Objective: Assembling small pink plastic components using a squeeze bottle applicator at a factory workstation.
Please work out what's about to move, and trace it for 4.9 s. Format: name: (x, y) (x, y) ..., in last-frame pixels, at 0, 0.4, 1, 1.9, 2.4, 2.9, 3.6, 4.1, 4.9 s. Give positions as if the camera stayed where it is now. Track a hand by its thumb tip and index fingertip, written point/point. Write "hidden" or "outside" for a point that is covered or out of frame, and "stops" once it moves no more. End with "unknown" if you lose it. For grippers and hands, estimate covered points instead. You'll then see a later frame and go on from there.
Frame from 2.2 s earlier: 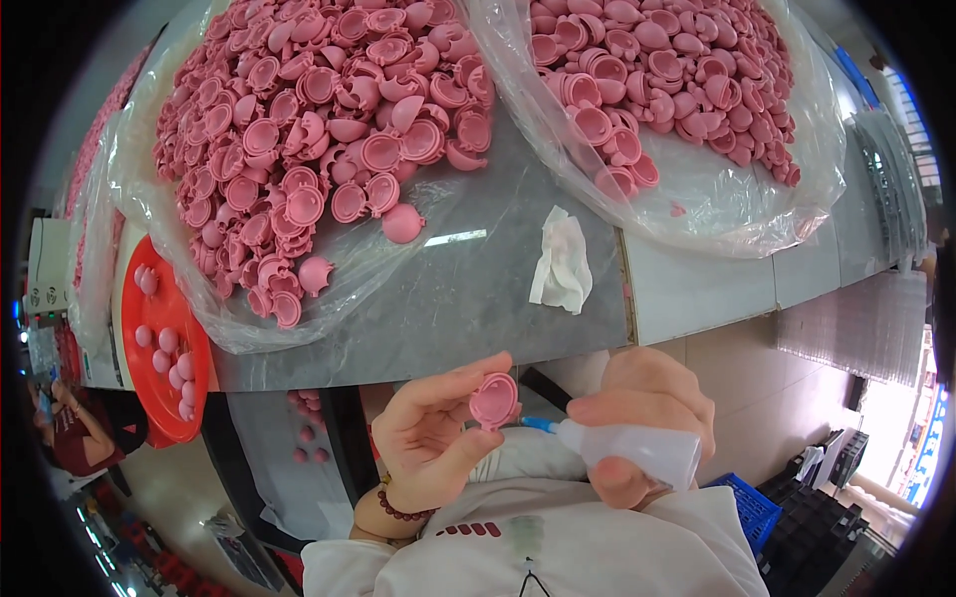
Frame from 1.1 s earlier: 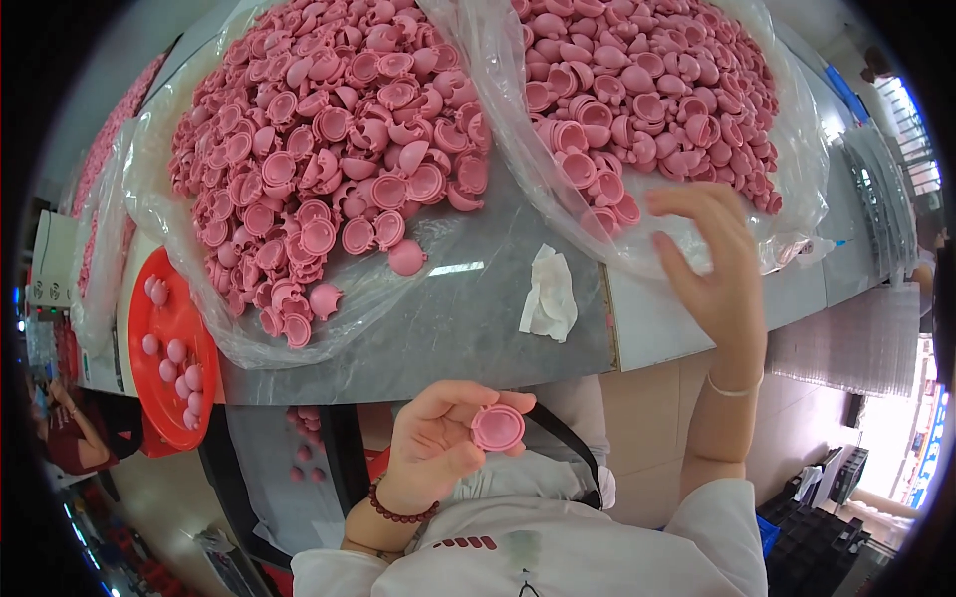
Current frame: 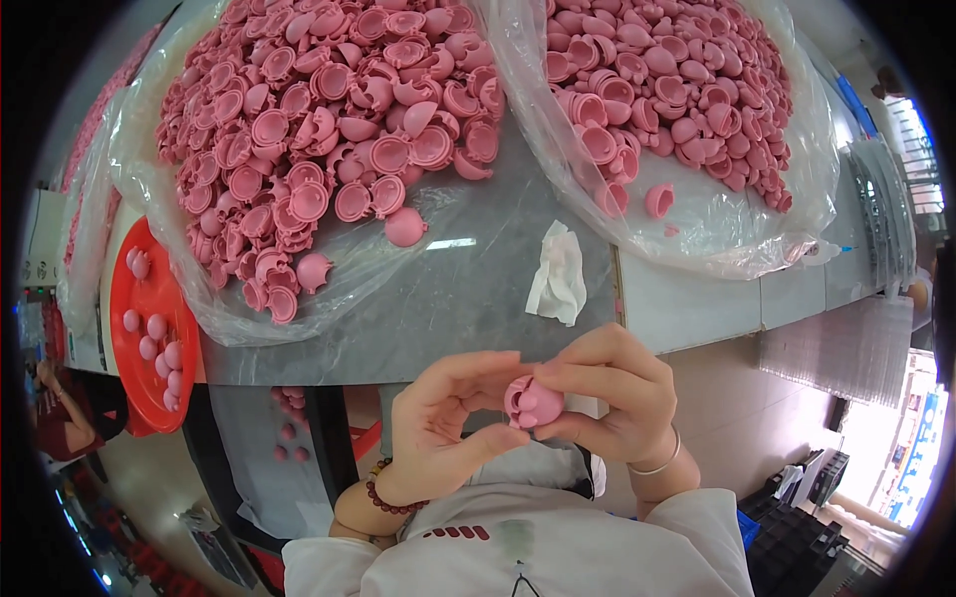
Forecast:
pink rimmed half shell: (520, 403) (532, 406) (520, 426) (517, 444) (436, 439) hidden hidden hidden hidden
pink domed half shell: (542, 401) (552, 404) (538, 427) (529, 445) (445, 439) hidden hidden hidden hidden
clear plastic bag of pink domed shells: (668, 104) (668, 104) (668, 104) (668, 104) (668, 104) (668, 104) (668, 104) (663, 50) (666, 37)
left hand: (524, 434)/(514, 359) (530, 440)/(533, 375) (538, 463)/(540, 399) (480, 414)/(561, 420) (428, 469)/(475, 425) (165, 308)/(119, 291) outside outside unknown
right hand: (531, 428)/(543, 377) (538, 433)/(551, 380) (513, 497)/(506, 370) (492, 484)/(512, 414) (527, 493)/(551, 386) (702, 567)/(685, 528) (808, 102)/(818, 91) (792, 52)/(812, 45) unknown

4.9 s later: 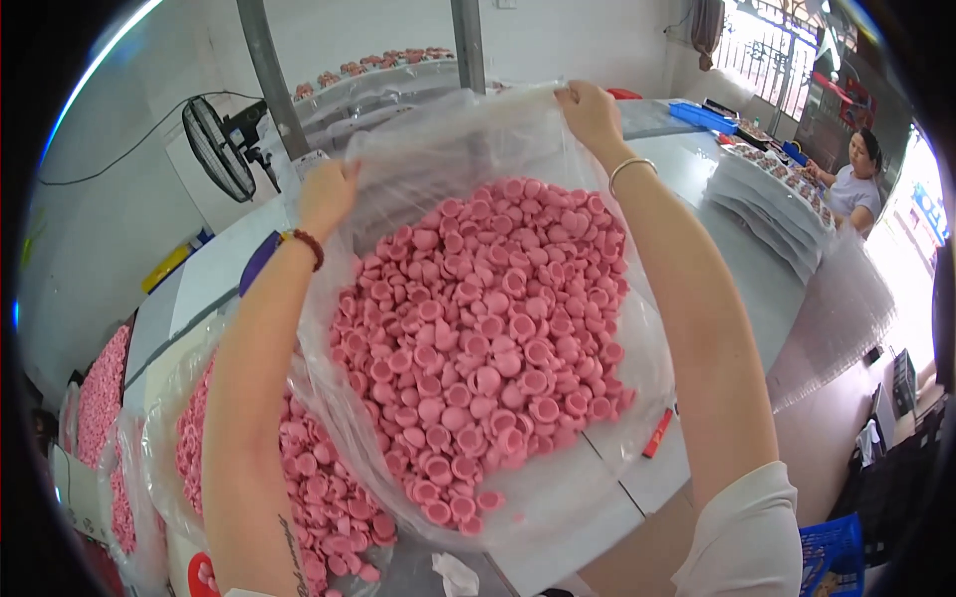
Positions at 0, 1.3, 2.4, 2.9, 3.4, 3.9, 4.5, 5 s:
clear plastic bag of pink domed shells: (478, 328) (487, 335) (509, 337) (509, 337) (509, 337) (493, 342) (488, 361) (489, 352)
left hand: (362, 161)/(344, 175) (313, 50)/(303, 65) (396, 196)/(392, 133) outside outside outside outside/(484, 590) (400, 485)/(386, 470)
right hand: (561, 90)/(572, 98) outside (585, 145)/(593, 111) (717, 466)/(723, 454) (631, 464)/(624, 455) (580, 499)/(579, 500) (533, 547)/(526, 534) (545, 546)/(543, 530)

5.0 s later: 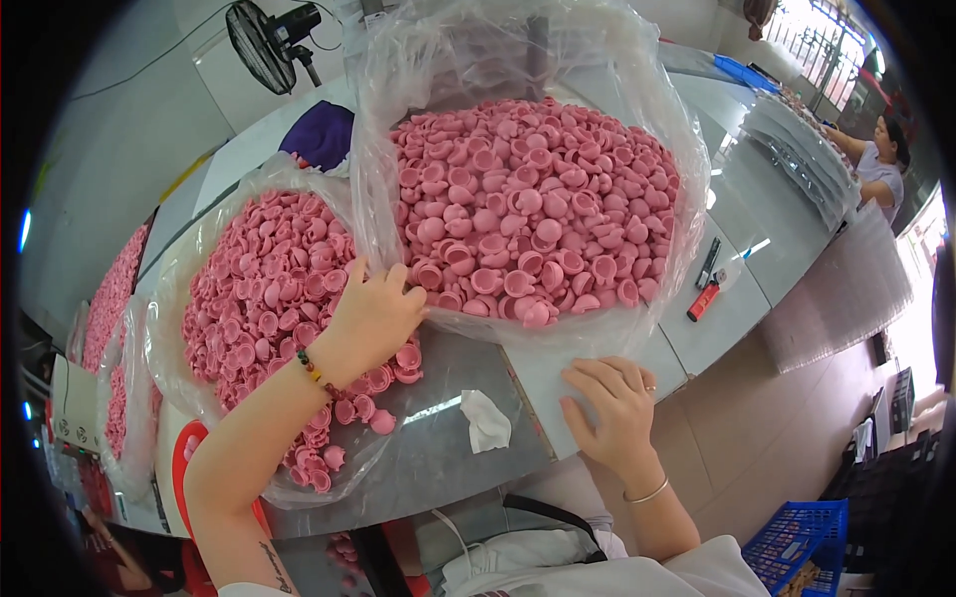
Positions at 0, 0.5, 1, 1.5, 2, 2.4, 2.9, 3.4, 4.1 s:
squeeze bottle with blue nozzle: (730, 272) (730, 272) (730, 272) (729, 262) (522, 479) (513, 486) (487, 529) stops
pink rimmed half shell: (382, 422) (382, 422) (382, 422) (399, 425) (406, 497) (447, 511) (452, 505) stops
left hand: (427, 318)/(414, 302) (451, 398)/(440, 339) (341, 418)/(327, 387) (403, 437)/(395, 418) (396, 512)/(407, 472) (436, 523)/(442, 476) (451, 521)/(444, 478) (461, 523)/(452, 478) (460, 523)/(449, 481)
right hand: (574, 403)/(576, 378) (603, 404)/(608, 390) (733, 293)/(763, 274) (721, 265)/(727, 261) (558, 476)/(523, 447) (544, 497)/(543, 458) (507, 577)/(499, 513) (487, 564)/(480, 512) (496, 566)/(492, 513)

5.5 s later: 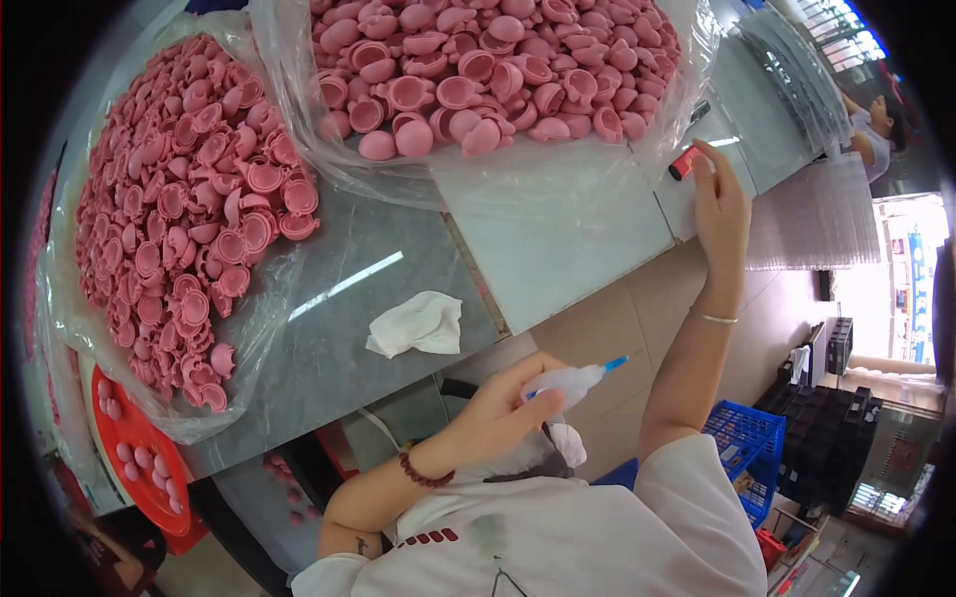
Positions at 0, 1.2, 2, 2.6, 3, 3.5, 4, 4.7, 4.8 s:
squeeze bottle with blue nozzle: (562, 387) hidden hidden hidden hidden hidden hidden (558, 274) (565, 276)
red utility knife: (684, 163) hidden hidden (612, 304) (659, 293) (698, 161) stops
left hand: (562, 394)/(570, 384) (555, 315)/(549, 285) (553, 318)/(546, 293) (540, 315)/(544, 289) (551, 318)/(546, 299) (563, 300)/(554, 287) (565, 320)/(562, 296) (563, 297)/(547, 290) (568, 300)/(553, 292)
right hand: (703, 163)/(699, 167) (602, 288)/(596, 308) (594, 297)/(602, 297) (594, 297)/(604, 287) (686, 276)/(660, 291) (753, 190)/(766, 173) (570, 391)/(568, 388) outside outside

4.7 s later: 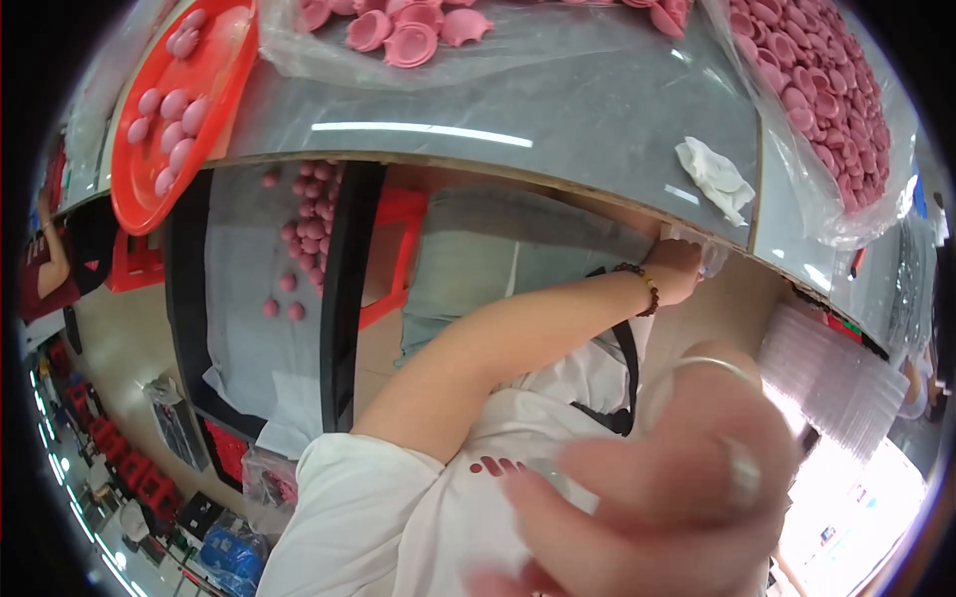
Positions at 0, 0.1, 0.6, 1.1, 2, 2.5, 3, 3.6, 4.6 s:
squeeze bottle with blue nozzle: (708, 257) (712, 262) (704, 275) (700, 279) (766, 349) (854, 256) (868, 201) (839, 235) (847, 229)
pink rimmed half shell: hidden hidden hidden hidden hidden (669, 177) (670, 145) (684, 179) (690, 196)
crumpled white tissue: (715, 178) (715, 178) (715, 178) (715, 178) (715, 178) (763, 161) (711, 110) stops
left hand: (699, 277)/(689, 262) (701, 283)/(692, 267) (704, 282)/(694, 268) (693, 290)/(690, 287) (747, 360)/(765, 329) (688, 209)/(723, 178) (684, 173)/(691, 134) (671, 215)/(678, 140) (678, 243)/(683, 160)
right hand: (489, 564)/(495, 538) (501, 536)/(500, 521) (492, 476)/(515, 446) outside/(617, 537) (751, 371)/(735, 329) (848, 291)/(821, 239) (856, 247)/(824, 161) (816, 278)/(785, 194) (863, 292)/(785, 197)

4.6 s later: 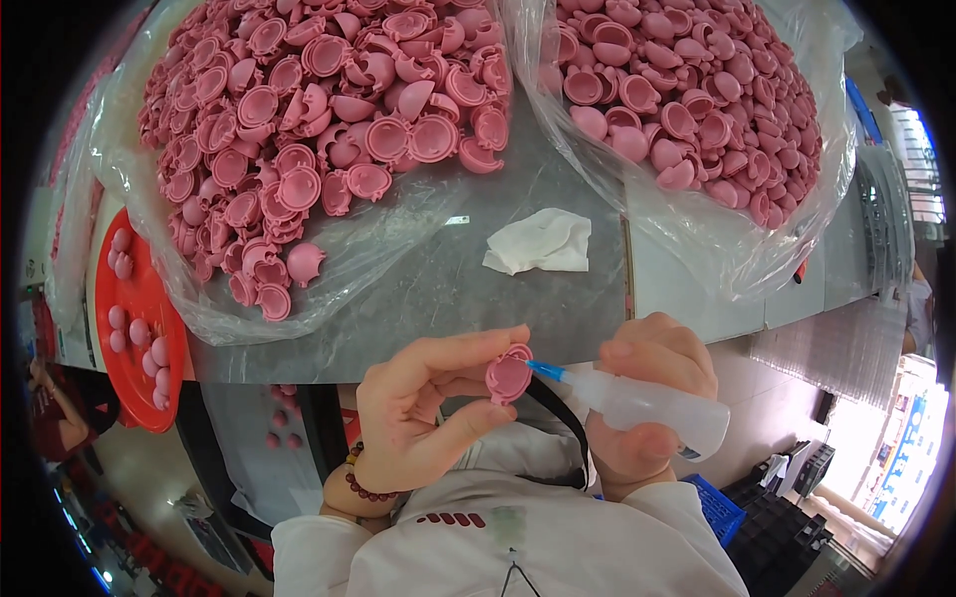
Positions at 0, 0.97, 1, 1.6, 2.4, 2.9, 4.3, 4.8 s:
squeeze bottle with blue nozzle: (651, 409) (638, 428) (637, 428) (824, 290) stops
pink rimmed half shell: (509, 373) (493, 364) (493, 364) (475, 358) (493, 377) (498, 379) (530, 389) (499, 405)
pink domed half shell: hidden hidden hidden hidden hidden (739, 260) (544, 393) (511, 413)
left hand: (505, 416)/(494, 344) (500, 402)/(474, 332) (500, 401)/(474, 332) (480, 388)/(450, 326) (499, 414)/(470, 341) (506, 420)/(474, 339) (555, 441)/(545, 355) (496, 459)/(512, 381)
right hand: (656, 482)/(605, 352) (617, 473)/(596, 384) (614, 472)/(595, 384) (824, 294)/(836, 289) (778, 232)/(797, 217) (720, 274)/(737, 233) (556, 415)/(578, 407) (738, 394)/(749, 341)

